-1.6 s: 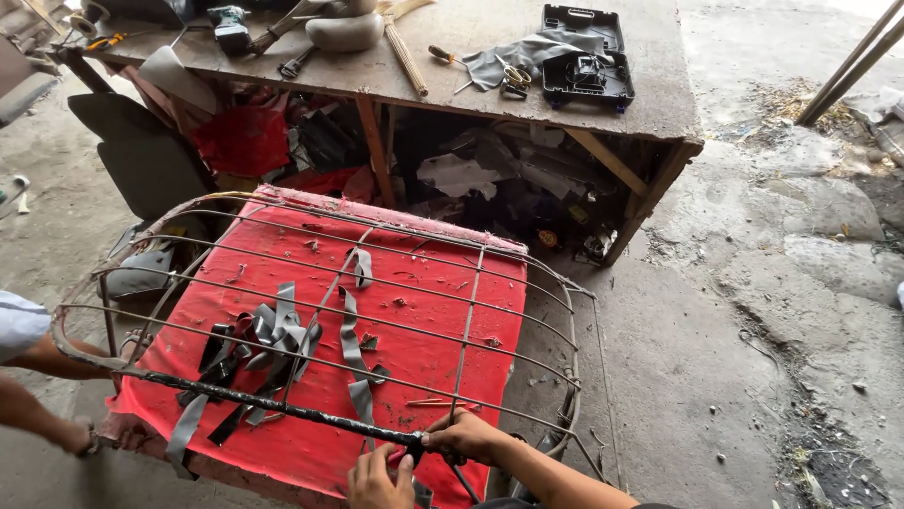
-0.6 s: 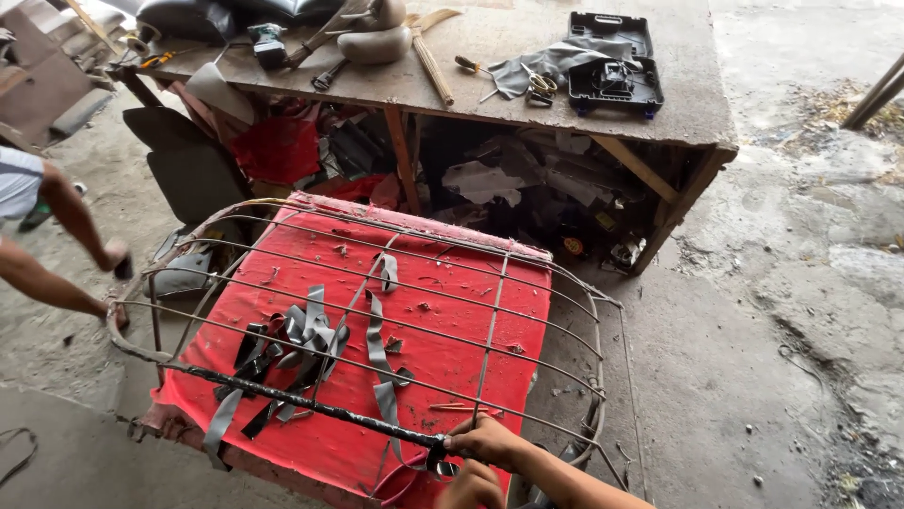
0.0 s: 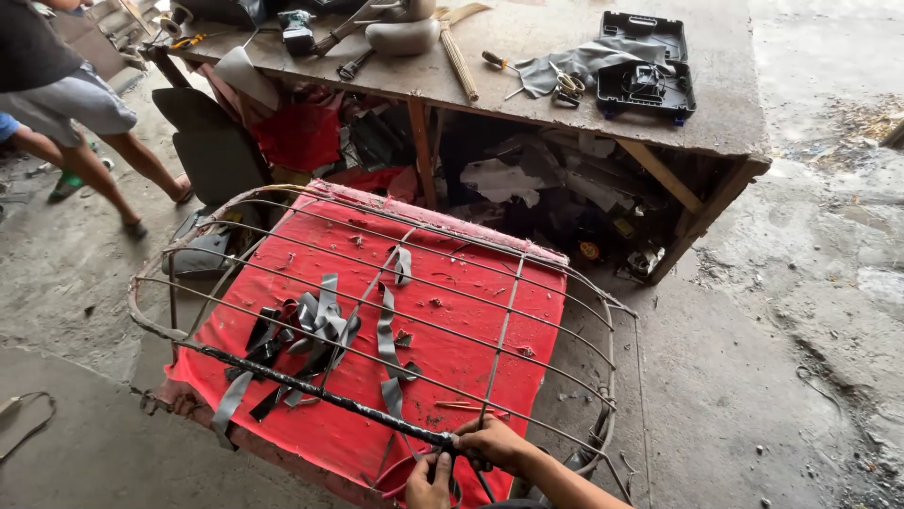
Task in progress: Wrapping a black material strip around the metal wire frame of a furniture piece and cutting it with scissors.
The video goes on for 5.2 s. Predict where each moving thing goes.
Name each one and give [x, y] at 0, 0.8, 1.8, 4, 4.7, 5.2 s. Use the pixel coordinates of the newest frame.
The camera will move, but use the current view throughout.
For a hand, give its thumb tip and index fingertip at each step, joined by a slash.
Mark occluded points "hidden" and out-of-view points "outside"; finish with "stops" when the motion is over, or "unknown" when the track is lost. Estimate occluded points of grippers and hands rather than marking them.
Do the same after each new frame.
black strip with grey backing: [446, 460] [435, 453] [430, 437] [425, 466] [454, 440] [455, 455]
left hand: [446, 453]/[448, 465] [448, 448]/[450, 460] [458, 432]/[446, 432] [361, 501]/[336, 508] [456, 442]/[462, 467] [452, 470]/[454, 454]
right hand: [455, 443]/[448, 449] [450, 438]/[450, 447] [454, 445]/[461, 454] [462, 441]/[452, 431] [459, 441]/[451, 435] [465, 441]/[464, 437]

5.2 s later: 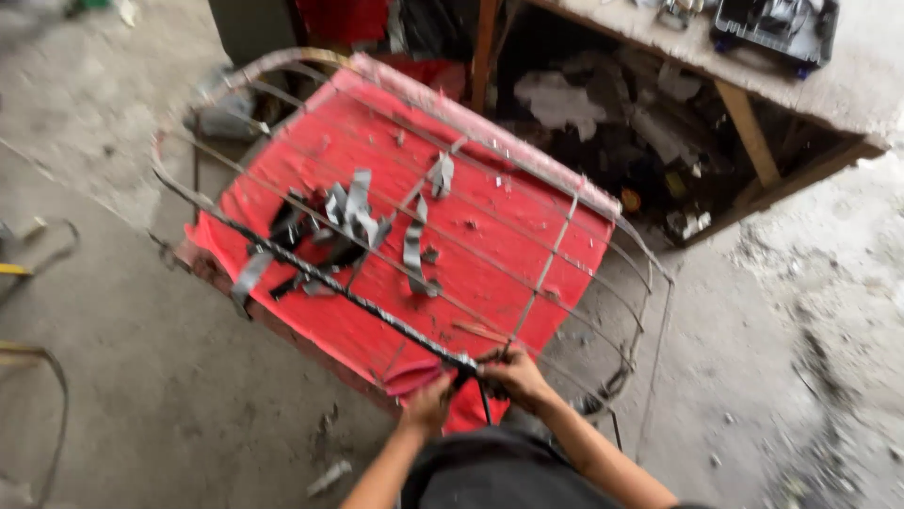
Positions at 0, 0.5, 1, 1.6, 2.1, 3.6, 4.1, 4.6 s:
metal wire frame: [407, 219] [399, 229] [395, 231] [410, 205] [409, 218] [409, 225] [424, 223] [427, 224]
black strip with grey backing: [460, 376] [467, 353] [478, 364] [459, 393] [459, 399] [481, 371] [486, 381] [483, 395]
left hand: [453, 387]/[456, 372] [486, 341]/[482, 349] [459, 367]/[458, 389] [443, 398]/[443, 408] [463, 343]/[461, 350] [475, 363]/[493, 387] [490, 391]/[504, 406] [483, 408]/[506, 438]
right hand: [477, 370]/[476, 365] [488, 367]/[473, 348] [523, 434]/[528, 429] [484, 364]/[481, 353] [495, 362]/[484, 347] unknown

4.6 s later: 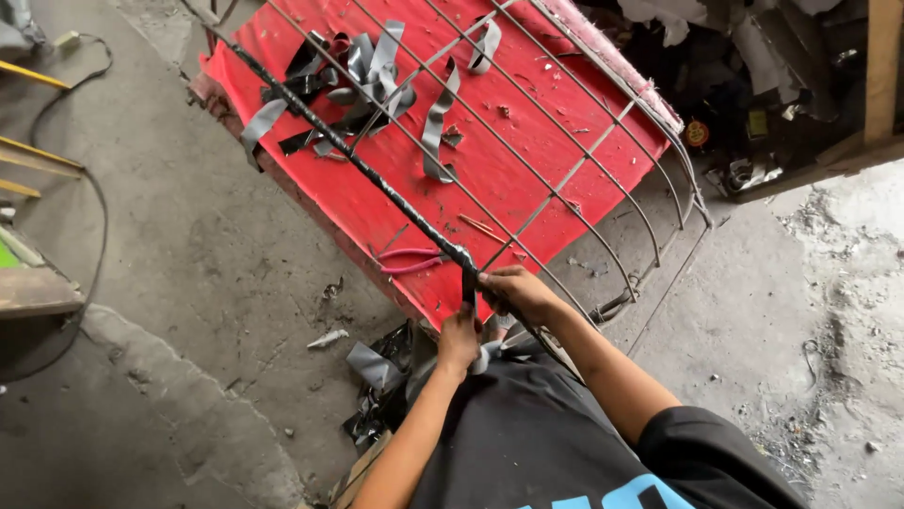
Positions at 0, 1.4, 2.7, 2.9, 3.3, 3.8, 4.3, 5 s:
metal wire frame: [445, 92] [447, 102] [449, 107] [453, 109] [455, 106] [449, 100] [452, 105] [442, 103]
black strip with grey backing: [469, 290] [461, 253] [454, 287] [451, 283] [472, 292] [473, 274] [469, 313] [474, 290]
left hand: [466, 302]/[482, 333] [487, 246]/[483, 250] [451, 287]/[450, 292] [449, 264]/[429, 253] [482, 253]/[465, 266] [488, 226]/[491, 249] [486, 246]/[483, 279] [473, 307]/[483, 340]
right hand: [482, 280]/[483, 292] [480, 266]/[479, 271] [480, 268]/[475, 276] [481, 266]/[473, 271] [479, 262]/[483, 278] [480, 267]/[479, 271] [489, 279]/[476, 262] [484, 269]/[480, 262]

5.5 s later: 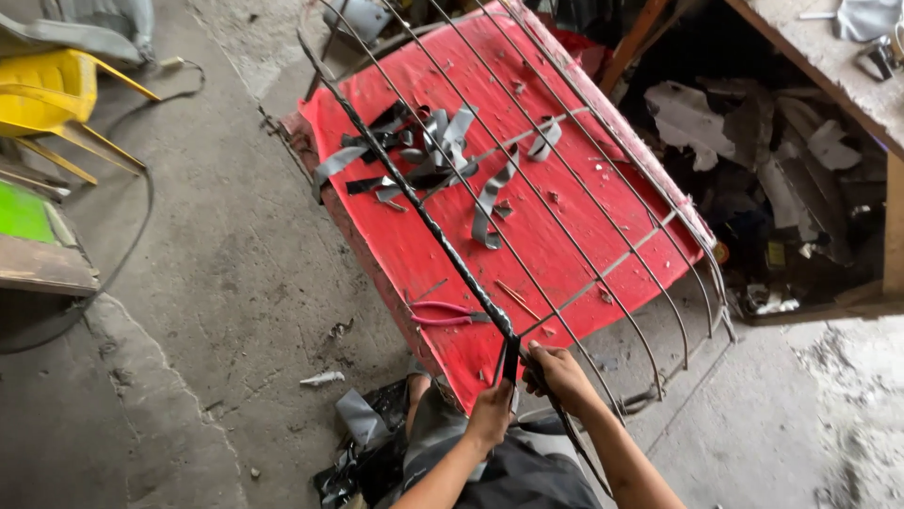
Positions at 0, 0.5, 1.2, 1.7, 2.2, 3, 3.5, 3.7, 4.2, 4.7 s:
metal wire frame: [506, 184] [516, 185] [503, 172] [508, 178] [513, 177] [501, 177] [501, 177] [510, 179] [511, 185] [524, 196]
black strip with grey backing: [510, 362] [519, 367] [498, 405] [519, 373] [571, 342] [522, 385] [528, 372] [551, 352] [529, 380] [523, 380]
left hand: [507, 375]/[507, 415] [539, 388]/[535, 403] [521, 350]/[530, 362] [535, 396]/[532, 385] [504, 367]/[511, 395] [519, 381]/[518, 400] [527, 366]/[522, 367] [529, 367]/[527, 354] [537, 390]/[531, 433] [536, 373]/[538, 381]
right hand: [531, 344]/[523, 368] [515, 339]/[519, 354] [509, 418]/[512, 405] [525, 346]/[519, 374] [527, 359]/[528, 358] [535, 363]/[529, 406] [536, 358]/[530, 386] [536, 372]/[539, 392] [544, 388]/[535, 356] [536, 369]/[531, 403]

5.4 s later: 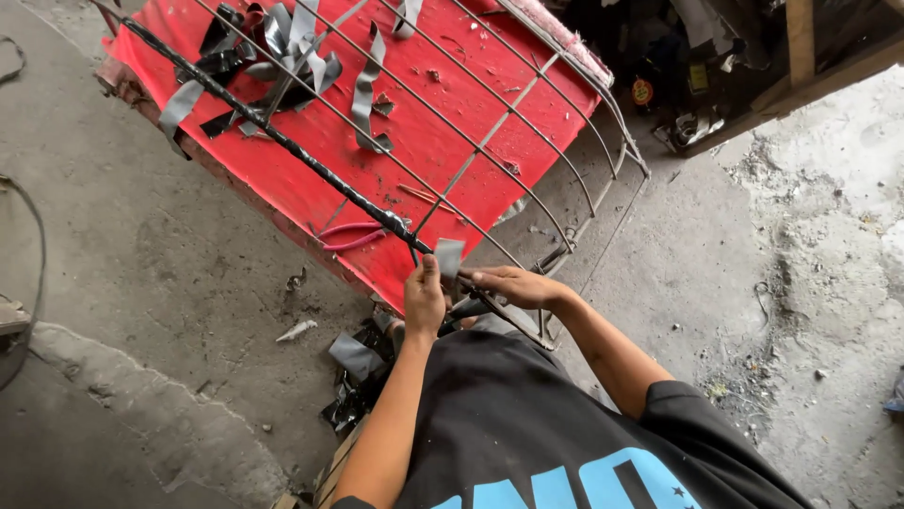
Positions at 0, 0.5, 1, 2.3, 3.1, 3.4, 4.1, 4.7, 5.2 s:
metal wire frame: [381, 71] [378, 79] [377, 62] [372, 80] [386, 48] [379, 54] [376, 82] [374, 93] [369, 61]
black strip with grey backing: [448, 257] [448, 271] [450, 286] [456, 280] [448, 268] [460, 262] [466, 282] [461, 287] [448, 284]
left hand: [430, 255]/[451, 280] [456, 280]/[462, 296] [451, 278]/[458, 285] [459, 284]/[463, 302] [461, 258]/[454, 267] [455, 263]/[456, 276] [462, 263]/[455, 273] [460, 288]/[463, 296] [457, 282]/[444, 289]
right hand: [466, 275]/[445, 273] [458, 279]/[452, 279] [455, 259]/[466, 288] [474, 284]/[458, 261] [460, 257]/[466, 290] [461, 270]/[469, 285] [474, 289]/[463, 279] [471, 290]/[461, 271] [454, 294]/[457, 297]

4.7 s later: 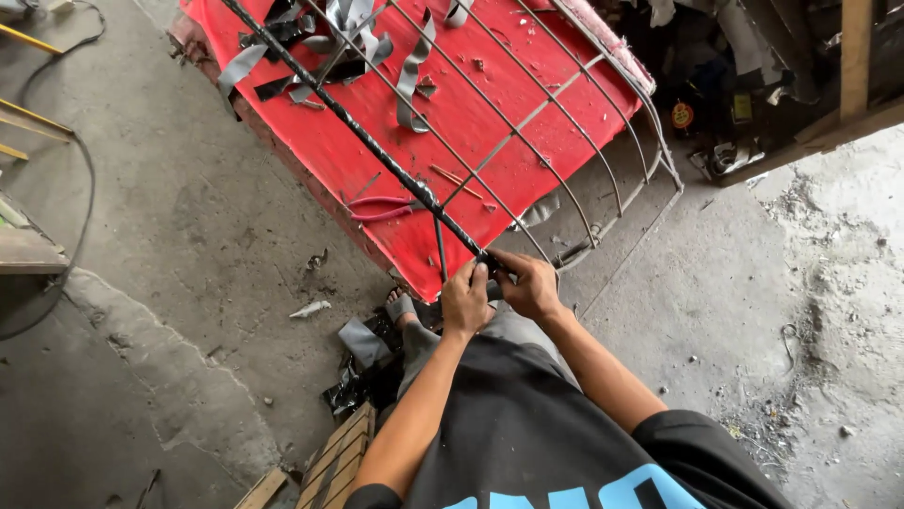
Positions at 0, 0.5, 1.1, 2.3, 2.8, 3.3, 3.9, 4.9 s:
metal wire frame: [427, 68] [425, 40] [407, 45] hidden [425, 51] [411, 75] [425, 76] [437, 70]
black strip with grey backing: [484, 266] [472, 263] [465, 237] stops
black strip with grey backing: hidden hidden hidden [339, 51] [254, 152] [302, 276] [464, 268] [479, 276]
left hand: [483, 268]/[484, 278] [480, 265]/[466, 271] [394, 235]/[395, 243] [347, 63]/[344, 46] [228, 119]/[200, 120] [307, 280]/[294, 261] [461, 268]/[472, 259] [484, 273]/[480, 270]
right hand: [493, 272]/[486, 251] [477, 272]/[478, 278] [486, 277]/[493, 271] unknown

